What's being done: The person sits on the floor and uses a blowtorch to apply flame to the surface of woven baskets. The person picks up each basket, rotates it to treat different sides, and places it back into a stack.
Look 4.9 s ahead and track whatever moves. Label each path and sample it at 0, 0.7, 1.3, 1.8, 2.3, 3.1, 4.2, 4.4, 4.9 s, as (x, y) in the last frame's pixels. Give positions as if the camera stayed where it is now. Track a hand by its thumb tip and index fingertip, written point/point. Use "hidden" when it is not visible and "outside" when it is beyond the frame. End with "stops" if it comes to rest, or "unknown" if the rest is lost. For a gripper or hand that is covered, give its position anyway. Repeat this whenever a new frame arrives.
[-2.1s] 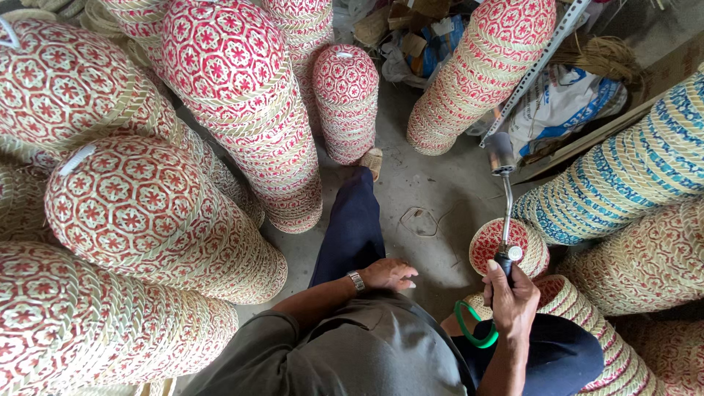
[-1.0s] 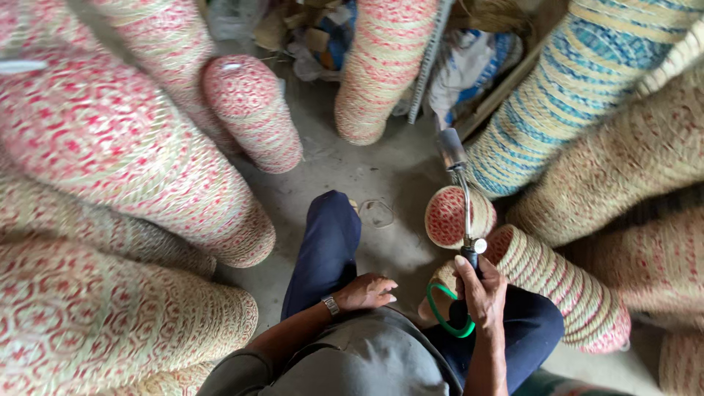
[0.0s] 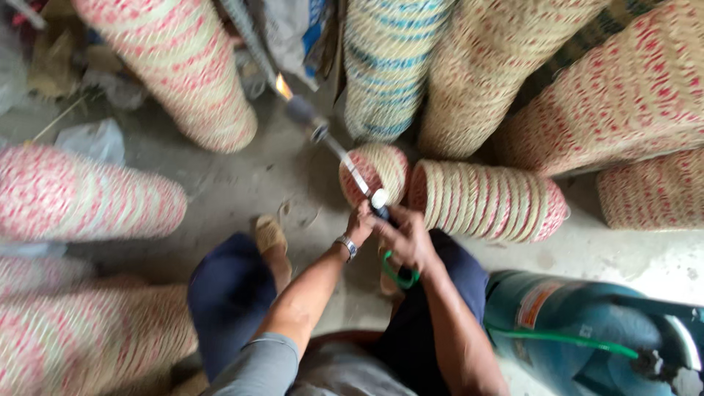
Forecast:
gas blowtorch with green hose: (352, 171) (352, 169) (347, 181) (312, 190) (293, 186) (297, 199) (291, 197) (290, 202) (300, 200)
red patterned woven basket: (371, 174) (361, 194) (311, 254) (271, 263) (256, 269) (262, 274) (260, 268) stops
red patterned woven basket: hidden hidden (282, 299) outside outside outside stops
red patterned woven basket: hidden hidden hidden hidden hidden (288, 245) (299, 332) (302, 349) (302, 349)
left hand: (377, 208)/(375, 199) (372, 206)/(369, 204) (324, 251)/(327, 243) (283, 267)/(282, 255) (281, 275)/(281, 262) (284, 274)/(286, 263) (279, 265)/(282, 261) (278, 270)/(287, 272) (279, 268)/(285, 271)
right hand: (372, 223)/(372, 214) (371, 224)/(380, 226) (357, 233)/(364, 231) (319, 247)/(339, 248) (286, 253)/(322, 232) (298, 263)/(329, 247) (296, 267)/(327, 255) stops

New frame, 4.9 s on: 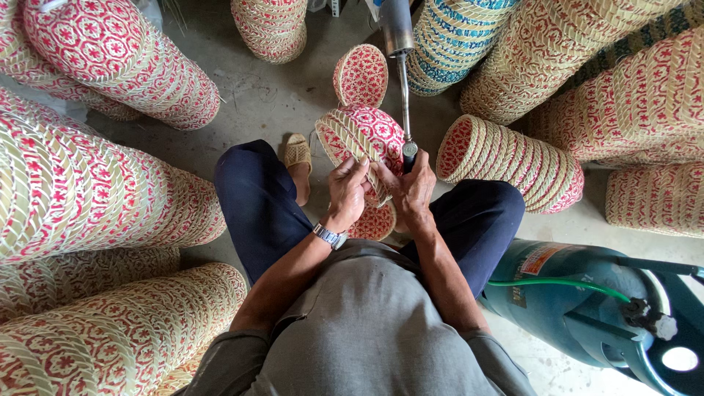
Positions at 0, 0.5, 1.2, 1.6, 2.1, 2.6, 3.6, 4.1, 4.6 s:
gas blowtorch with green hose: (405, 99) (419, 96) (430, 144) (430, 130) (424, 139) (419, 143) (407, 158) (408, 158) (420, 122)
red patterned woven basket: (350, 148) (358, 156) (311, 98) (288, 95) (278, 84) (275, 68) (282, 58) (284, 59) (301, 76)
red patterned woven basket: (381, 134) (395, 143) (383, 157) stops
left hand: (364, 157)/(368, 162) (358, 161)/(358, 173) (274, 86)/(279, 97) (224, 65)/(229, 86) (190, 59)/(203, 71) (195, 68)/(213, 53) (205, 67)/(224, 55) (214, 49)/(227, 73) (252, 76)/(266, 84)
right hand: (374, 166)/(407, 161) (405, 144)/(427, 149) (448, 183)/(455, 200) (459, 182)/(466, 197) (454, 188)/(461, 199) (448, 192)/(456, 201) (441, 199)/(450, 211) (442, 199)/(452, 213) (450, 176)/(458, 190)

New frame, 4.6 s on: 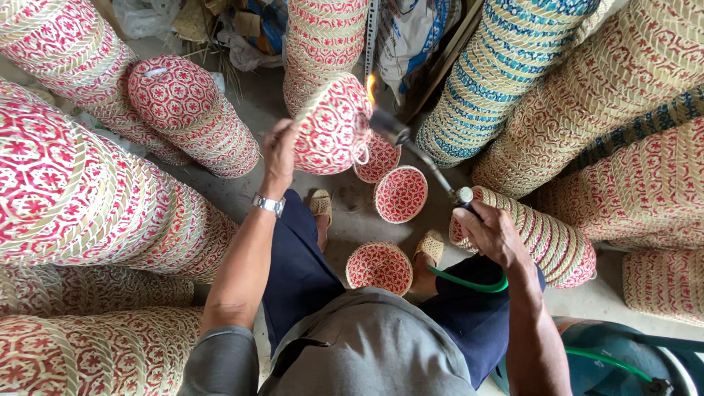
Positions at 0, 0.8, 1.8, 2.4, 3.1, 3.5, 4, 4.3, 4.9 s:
gas blowtorch with green hose: (431, 166) (425, 178) (456, 158) (433, 181) (442, 164) (456, 153) (445, 121) (461, 121) (461, 136)
red patterned woven basket: (331, 125) (329, 107) (342, 118) (329, 102) (318, 107) (333, 102) (361, 132) (389, 163) (397, 200)
left hand: (291, 124)/(301, 131) (291, 119)/(299, 107) (308, 125)/(316, 120) (286, 117)/(289, 115) (332, 148)/(334, 135) (342, 168)/(347, 158) (377, 206)/(374, 189) (412, 228)/(413, 212) (353, 186)/(357, 187)
right hand: (457, 213)/(464, 226) (450, 224)/(457, 236) (480, 204)/(485, 227) (465, 213)/(473, 235) (467, 210)/(472, 223) (476, 194)/(480, 213) (439, 176)/(451, 186) (438, 179)/(449, 187) (459, 186)/(471, 199)

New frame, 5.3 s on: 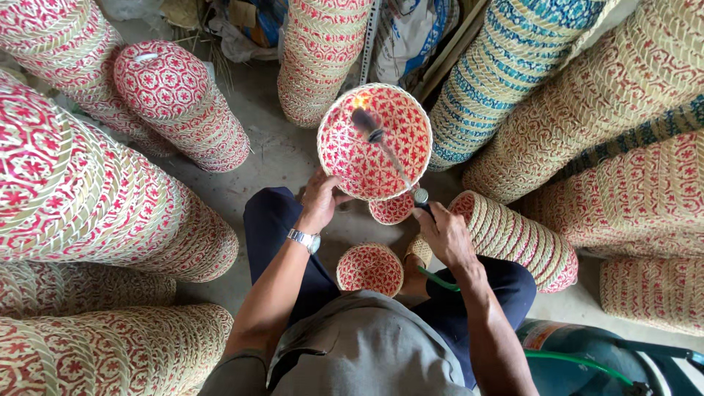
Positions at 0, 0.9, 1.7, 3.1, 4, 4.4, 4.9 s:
gas blowtorch with green hose: (398, 166) (406, 172) (374, 170) (401, 170) (456, 152) (432, 173) (376, 183)
red patterned woven basket: (374, 142) (332, 109) (331, 96) (370, 155) (380, 187) (367, 156) (370, 159)
left hand: (339, 175)/(339, 159) (319, 162)/(306, 147) (314, 153)/(298, 137) (322, 145)/(318, 169) (360, 232)/(351, 208) (334, 189)/(334, 178) (329, 181)/(332, 173)
right hand: (416, 214)/(423, 217) (422, 214)/(434, 225) (403, 212)/(413, 211) (425, 219)/(433, 225) (432, 198)/(436, 205) (438, 222)/(438, 235) (401, 228)/(405, 222)

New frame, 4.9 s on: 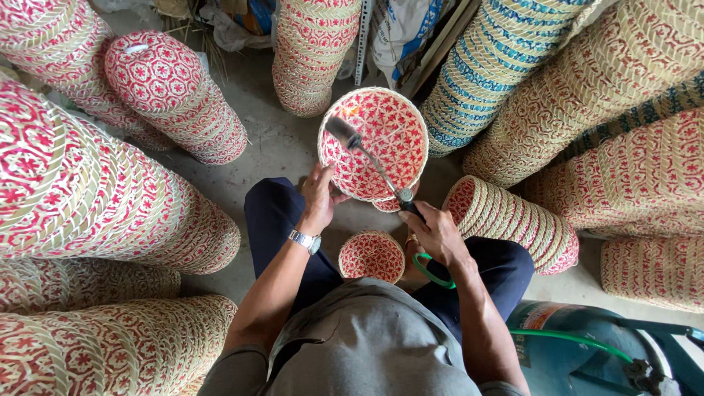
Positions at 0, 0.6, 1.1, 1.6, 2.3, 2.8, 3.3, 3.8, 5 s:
gas blowtorch with green hose: (380, 169) (406, 156) (425, 176) (414, 179) (451, 140) (426, 146) (426, 163) (414, 163) (409, 113)
red patterned woven basket: (373, 144) (362, 140) (334, 128) (337, 128) (377, 179) (336, 169) (151, 24) (140, 49) (169, 57)
red patterned woven basket: (362, 138) (362, 138) (362, 138) (362, 138) (362, 138) (362, 138) (362, 138) (362, 138) (372, 127)
left hand: (331, 167)/(334, 159) (326, 161)/(328, 157) (306, 155)/(299, 138) (299, 153)/(302, 142) (356, 194)/(333, 174) (332, 188)/(330, 178) (157, 78)/(161, 59) (136, 91)/(138, 82) (352, 163)/(351, 149)
right hand: (405, 215)/(408, 209) (421, 208)/(424, 213) (439, 220)/(439, 235) (433, 214)/(439, 225) (429, 190)/(434, 200) (426, 192)/(423, 209) (424, 206)/(426, 220) (420, 209)/(421, 216) (413, 163)/(421, 168)

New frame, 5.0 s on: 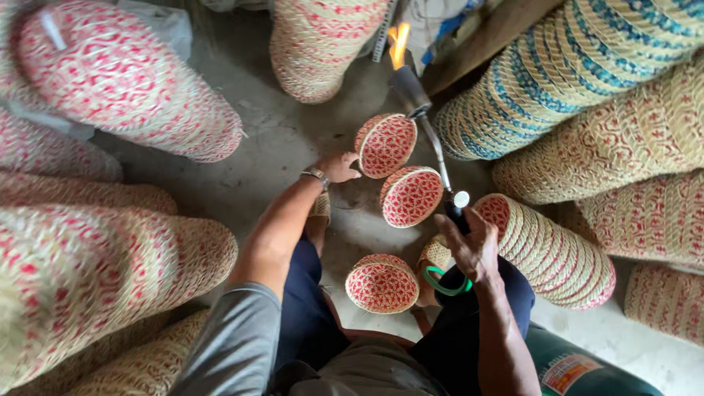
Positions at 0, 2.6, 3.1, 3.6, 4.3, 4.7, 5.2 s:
gas blowtorch with green hose: (438, 152) hidden hidden hidden (379, 230) (392, 213) (403, 193)
red patterned woven basket: (386, 145) (315, 215) (309, 209) (288, 184) (241, 164) (253, 174) (292, 184)
left hand: (359, 176)/(358, 157) (318, 248)/(299, 208) (315, 244)/(295, 207) (301, 212)/(283, 184) (266, 190)/(259, 174) (268, 199)/(262, 179) (272, 193)/(271, 175)

